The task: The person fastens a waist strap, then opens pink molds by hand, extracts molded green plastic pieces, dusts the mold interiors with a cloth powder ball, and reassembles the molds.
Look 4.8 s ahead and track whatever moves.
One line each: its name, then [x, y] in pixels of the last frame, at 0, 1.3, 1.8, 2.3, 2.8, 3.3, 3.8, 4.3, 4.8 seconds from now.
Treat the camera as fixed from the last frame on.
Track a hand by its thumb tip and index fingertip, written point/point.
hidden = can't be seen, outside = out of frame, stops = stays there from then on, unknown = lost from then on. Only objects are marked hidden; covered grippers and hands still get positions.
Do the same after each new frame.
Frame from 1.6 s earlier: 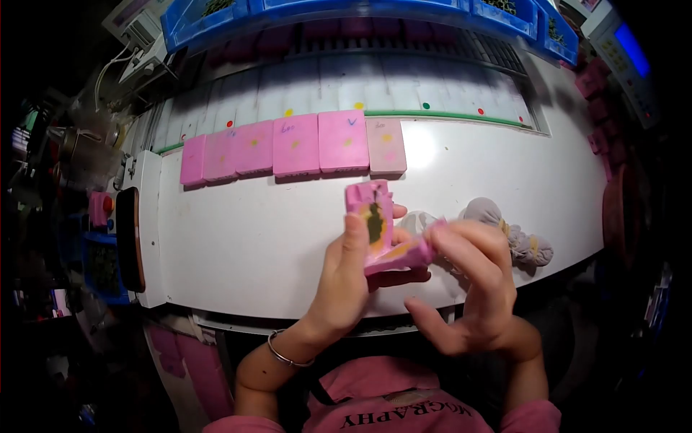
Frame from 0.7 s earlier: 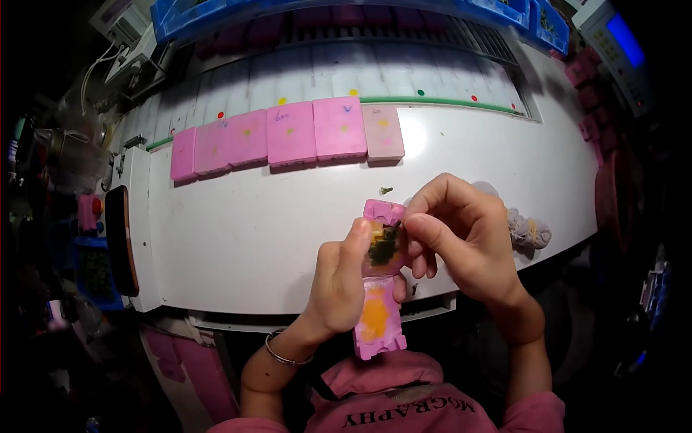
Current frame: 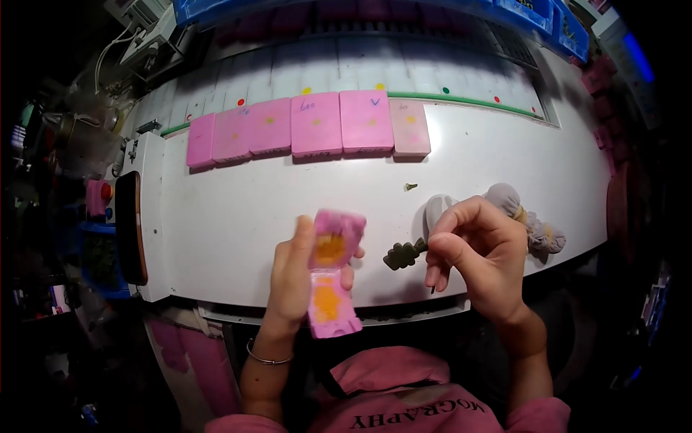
bright pink rubber mold: [332, 273] [368, 301] [319, 273] [319, 258] [380, 231] [411, 270] [408, 249] [436, 259] [418, 243]
molded green plastic piece: [404, 254] [378, 257] hidden hidden hidden hidden hidden hidden hidden
white cloth powder ball: [438, 214] [438, 214] [438, 214] [438, 214] [449, 210] [413, 211] [448, 229] [454, 221] [454, 221]
left hand: [299, 215]/[355, 237] [379, 265]/[387, 251] [289, 200]/[338, 214] [284, 183]/[357, 183] [340, 174]/[400, 198] [361, 177]/[419, 204] [369, 205]/[404, 185] [373, 208]/[413, 190] [428, 247]/[429, 194]
right hand: [434, 239]/[436, 234] [418, 258]/[415, 250] outside [358, 282]/[309, 272] [470, 255]/[447, 207] [435, 250]/[412, 221] [475, 269]/[454, 224] [436, 277]/[448, 199] [419, 258]/[426, 227]

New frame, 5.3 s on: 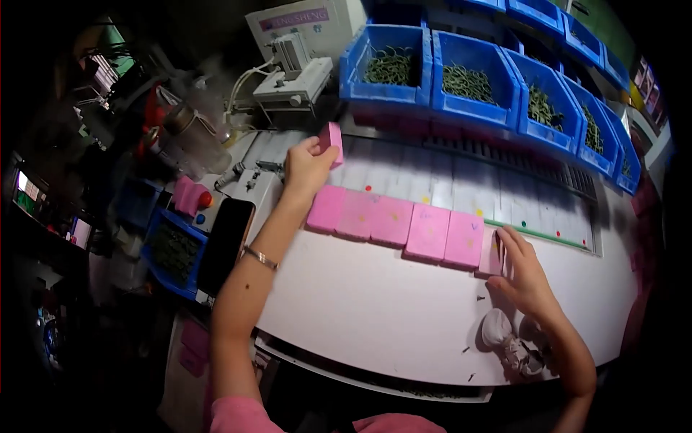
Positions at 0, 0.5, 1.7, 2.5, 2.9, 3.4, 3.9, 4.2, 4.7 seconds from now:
bright pink rubber mold: [332, 144] [295, 136] hidden hidden hidden hidden hidden hidden hidden
pale pink rubber mold: [492, 252] [504, 261] [453, 331] [455, 366] [450, 365] [442, 360] [402, 340] [403, 331] [431, 323]
molded green plastic piece: hidden hidden [486, 320] [472, 329] [468, 328] [462, 337] [439, 240] hidden hidden
left hand: [335, 148]/[338, 152] [356, 159]/[342, 141] [450, 278]/[473, 315] [472, 337]/[470, 334] [467, 338]/[463, 335] [456, 339]/[464, 333] [418, 307]/[421, 310] [399, 288]/[420, 298] [414, 277]/[449, 293]
right hand: [496, 279]/[505, 229] [500, 287]/[514, 219] [497, 327]/[506, 320] [486, 343]/[494, 335] [483, 342]/[485, 333] [483, 357]/[482, 378] [449, 231]/[449, 238] outside [488, 351]/[487, 313]

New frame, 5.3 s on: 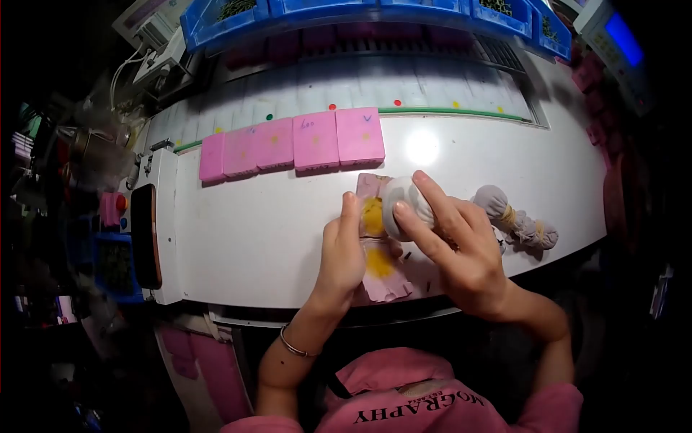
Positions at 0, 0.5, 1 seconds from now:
pale pink rubber mold: [379, 240] [403, 218] [394, 227]
white cloth powder ball: [407, 209] [405, 254] [442, 220]
left hand: [353, 195]/[396, 221] [378, 210]/[388, 180] [359, 196]/[396, 197]
right hand: [422, 245]/[403, 205] [425, 282]/[395, 249] [450, 262]/[437, 205]

